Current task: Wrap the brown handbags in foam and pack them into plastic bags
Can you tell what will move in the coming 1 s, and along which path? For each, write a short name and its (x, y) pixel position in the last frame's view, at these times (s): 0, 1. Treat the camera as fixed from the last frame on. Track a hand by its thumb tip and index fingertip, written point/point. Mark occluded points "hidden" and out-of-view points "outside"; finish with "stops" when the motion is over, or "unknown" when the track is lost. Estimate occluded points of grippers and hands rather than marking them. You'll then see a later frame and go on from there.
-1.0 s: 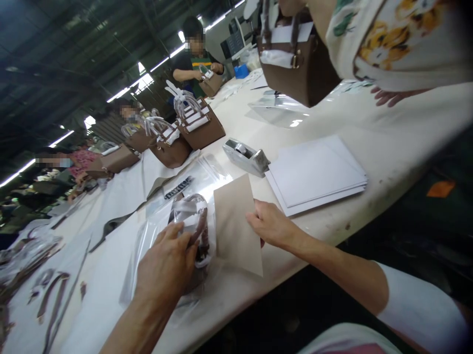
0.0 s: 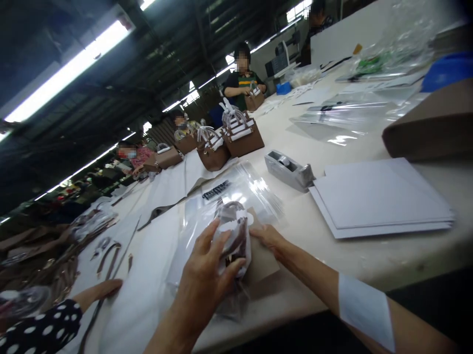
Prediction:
tan cardboard sheet: (259, 248) (226, 239)
brown handbag in plastic bag: (231, 246) (190, 269)
left hand: (232, 251)/(227, 235) (175, 234)/(174, 222)
right hand: (248, 230)/(246, 233) (213, 213)/(217, 220)

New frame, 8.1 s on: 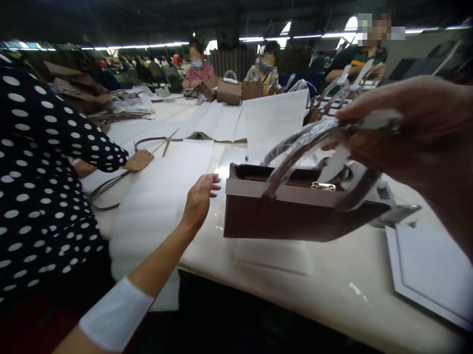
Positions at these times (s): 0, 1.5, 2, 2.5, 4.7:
brown handbag: (296, 208) (245, 202) (245, 202) (245, 202) (288, 229)
white foam sheet: (272, 128) hidden (264, 116) (280, 117) (303, 173)

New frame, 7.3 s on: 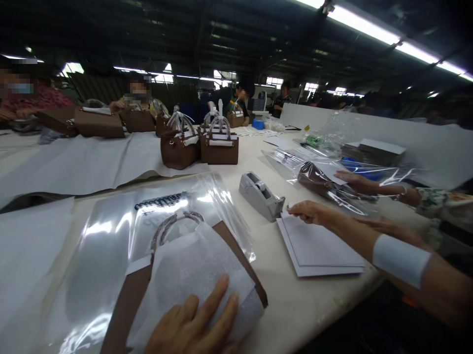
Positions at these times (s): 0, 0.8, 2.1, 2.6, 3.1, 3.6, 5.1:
brown handbag: (188, 290) (177, 311) (174, 310) (177, 319) (186, 320) (190, 325) hidden
white foam sheet: (196, 285) (188, 287) (191, 286) (190, 293) (193, 306) (197, 301) hidden
piece of clear tape: (286, 208) (236, 297) (244, 322) hidden hidden hidden hidden
left hand: (221, 338)/(235, 302) outside/(236, 305) outside/(244, 305) outside/(255, 337) outside (163, 251)/(165, 247) unknown
right hand: (288, 202)/(289, 207) (232, 297)/(247, 300) (238, 330)/(247, 316) (235, 307)/(236, 294) outside/(145, 289) (181, 287)/(173, 259) (241, 221)/(235, 215)

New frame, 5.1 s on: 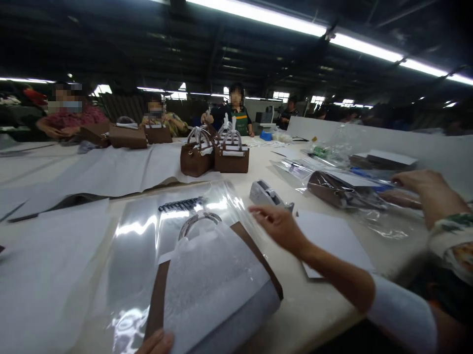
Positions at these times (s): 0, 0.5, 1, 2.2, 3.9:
clear plastic bag with black print: (159, 241) (159, 241) (159, 241) (159, 241) (190, 240)
piece of clear tape: hidden hidden (284, 213) outside hidden

